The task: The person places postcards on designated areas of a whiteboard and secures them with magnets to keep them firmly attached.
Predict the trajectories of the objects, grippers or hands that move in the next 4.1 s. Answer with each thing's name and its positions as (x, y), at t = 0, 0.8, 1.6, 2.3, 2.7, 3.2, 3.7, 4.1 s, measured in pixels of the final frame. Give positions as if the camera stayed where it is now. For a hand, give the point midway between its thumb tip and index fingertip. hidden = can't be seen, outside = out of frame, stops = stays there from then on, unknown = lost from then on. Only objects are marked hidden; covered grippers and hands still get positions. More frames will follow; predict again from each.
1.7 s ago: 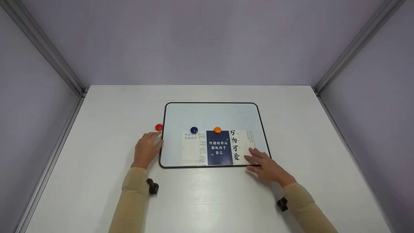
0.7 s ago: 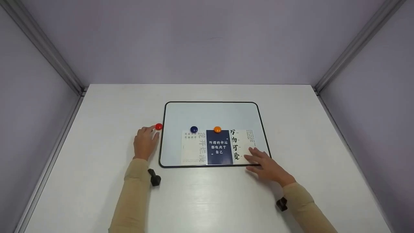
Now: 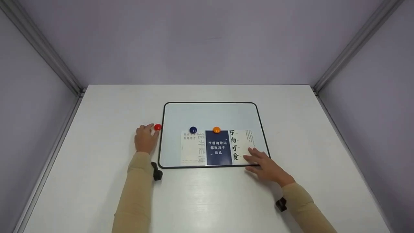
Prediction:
red round magnet: (158, 127) (158, 127) (157, 126) (160, 123) (165, 121) (169, 121) (173, 121) (179, 122)
left hand: (158, 127) (159, 126) (159, 126) (162, 123) (167, 121) (171, 122) (175, 122) (180, 123)

